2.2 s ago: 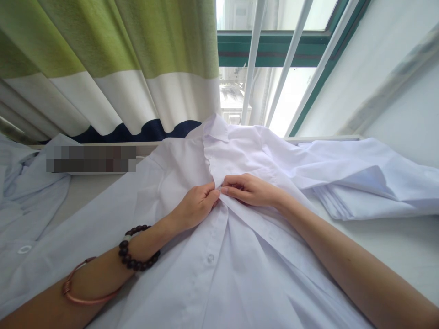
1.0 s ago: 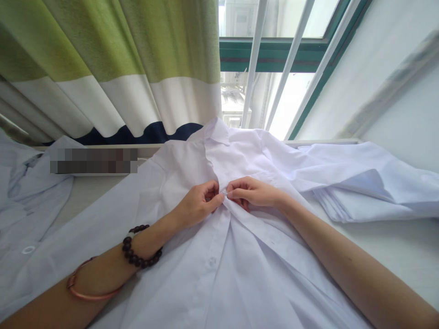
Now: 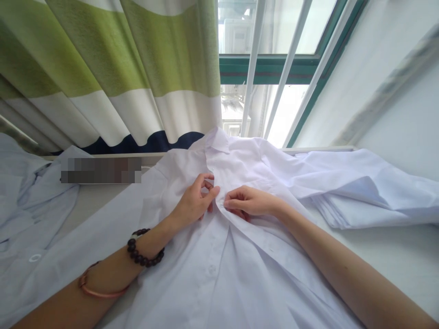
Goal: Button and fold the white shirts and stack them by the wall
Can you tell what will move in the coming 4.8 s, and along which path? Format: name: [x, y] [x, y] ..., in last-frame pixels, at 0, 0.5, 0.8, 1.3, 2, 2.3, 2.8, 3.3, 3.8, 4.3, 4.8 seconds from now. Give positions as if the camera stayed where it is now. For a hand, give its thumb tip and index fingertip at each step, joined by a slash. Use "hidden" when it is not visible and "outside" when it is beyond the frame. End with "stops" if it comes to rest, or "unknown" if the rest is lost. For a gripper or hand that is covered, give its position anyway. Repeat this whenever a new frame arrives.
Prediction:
white button-up shirt: [226, 239] [225, 236] [229, 225] [227, 219] [227, 210] [229, 211] [230, 214] [227, 207] [223, 214] [221, 219] [220, 217]
left hand: [220, 188]/[218, 184] [217, 200]/[218, 182] [223, 186]/[220, 171] [220, 165]/[212, 150] [212, 143]/[214, 144] [217, 147]/[216, 148] [217, 153]/[218, 152] [208, 137]/[209, 128] [214, 171]/[215, 155] [212, 180]/[213, 168] [215, 181]/[218, 181]
right hand: [225, 206]/[234, 214] [234, 185]/[235, 189] [236, 179]/[236, 166] [234, 158]/[236, 149] [245, 127]/[241, 129] [247, 132]/[246, 122] [241, 157]/[242, 150] [236, 143]/[238, 130] [234, 168]/[235, 152] [232, 174]/[234, 164] [233, 177]/[231, 166]

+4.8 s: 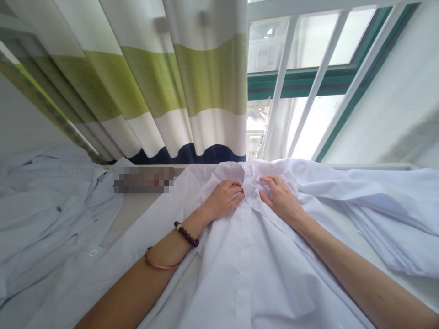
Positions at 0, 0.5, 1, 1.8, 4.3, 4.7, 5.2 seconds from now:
white button-up shirt: [248, 233] [250, 229] [249, 229] [259, 231] [266, 241] [282, 262] [265, 251]
left hand: [243, 195]/[246, 195] [246, 194]/[244, 194] [241, 178]/[237, 180] [240, 222]/[226, 222] [241, 287]/[248, 263] unknown
right hand: [261, 191]/[258, 180] [261, 188]/[259, 190] [265, 204]/[265, 203] [275, 209]/[276, 196] [311, 292]/[293, 270] outside/[354, 324] [278, 219]/[274, 203]

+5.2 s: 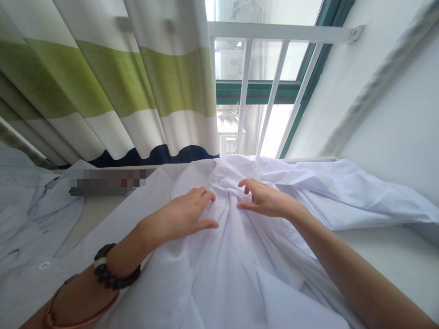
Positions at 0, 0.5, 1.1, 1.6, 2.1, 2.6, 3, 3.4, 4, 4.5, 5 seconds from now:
white button-up shirt: [230, 233] [228, 232] [222, 226] [220, 223] [222, 220] [222, 223] [221, 224] [220, 224] [218, 229] stops
left hand: [213, 223]/[215, 210] [209, 207]/[202, 204] [213, 202]/[214, 199] [213, 194]/[215, 184] [212, 187]/[210, 189] [214, 205]/[204, 213] [213, 197]/[206, 203] [209, 195]/[211, 196] [213, 211]/[216, 205] [215, 208]/[214, 205] [214, 213]/[216, 211]
right hand: [240, 206]/[238, 193] [237, 219]/[243, 217] [218, 210]/[233, 217] [229, 184]/[230, 191] [227, 187]/[231, 193] [226, 214]/[232, 214] [227, 210]/[231, 210] [226, 206]/[231, 207] [225, 208]/[229, 210] [222, 203]/[225, 207] [226, 203]/[235, 205]

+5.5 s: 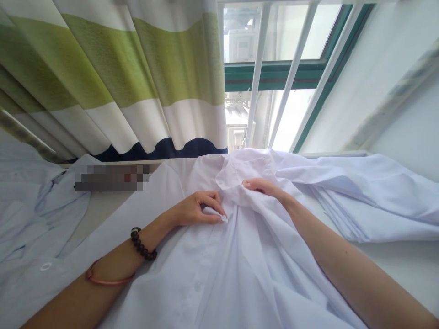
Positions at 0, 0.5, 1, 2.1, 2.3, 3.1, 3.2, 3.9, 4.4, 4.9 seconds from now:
left hand: [223, 222]/[225, 219] [224, 217]/[223, 215] [223, 208]/[220, 209] [222, 222]/[220, 223] [221, 215]/[218, 216] [224, 218]/[222, 218] [224, 219]/[222, 218] [228, 222]/[223, 218] [230, 222]/[226, 217] [233, 225]/[228, 222]
right hand: [246, 185]/[256, 189] [234, 196]/[240, 202] [234, 201]/[236, 206] [241, 218]/[238, 217] [243, 214]/[239, 212] [240, 217]/[238, 211] [241, 220]/[237, 212] [242, 224]/[238, 215] stops

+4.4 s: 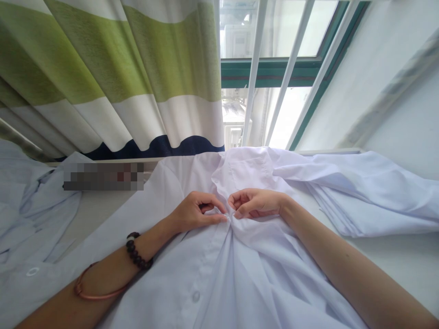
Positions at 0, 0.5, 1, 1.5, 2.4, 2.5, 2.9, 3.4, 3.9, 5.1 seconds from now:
left hand: [227, 220]/[223, 215] [230, 223]/[224, 220] [229, 222]/[224, 221] [228, 221]/[224, 221] [197, 199]/[191, 203] [183, 192]/[180, 193] [107, 192]/[114, 171] [108, 194]/[113, 176] [107, 197]/[111, 183] [90, 179]/[97, 175]

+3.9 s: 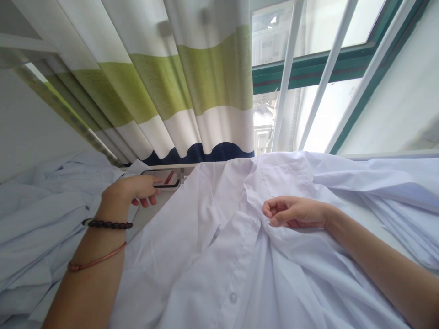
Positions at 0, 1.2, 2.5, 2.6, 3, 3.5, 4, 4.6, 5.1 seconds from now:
white button-up shirt: [261, 237] [261, 237] [262, 239] [260, 238] [264, 250] [268, 271] [275, 267] [276, 268] [277, 271]
left hand: [162, 194]/[163, 183] [152, 180]/[155, 176] [257, 216]/[251, 208] [253, 208]/[248, 193] [250, 207]/[246, 205] [259, 230]/[253, 219] [265, 229]/[256, 222] [262, 230]/[258, 224] [266, 236]/[262, 230]
right hand: [273, 227]/[272, 219] [273, 228]/[272, 219] [266, 219]/[268, 220] [264, 215]/[266, 217] [265, 226]/[267, 225] [268, 222]/[269, 218] [285, 238]/[281, 224] [283, 236]/[282, 225] [280, 245]/[277, 233]

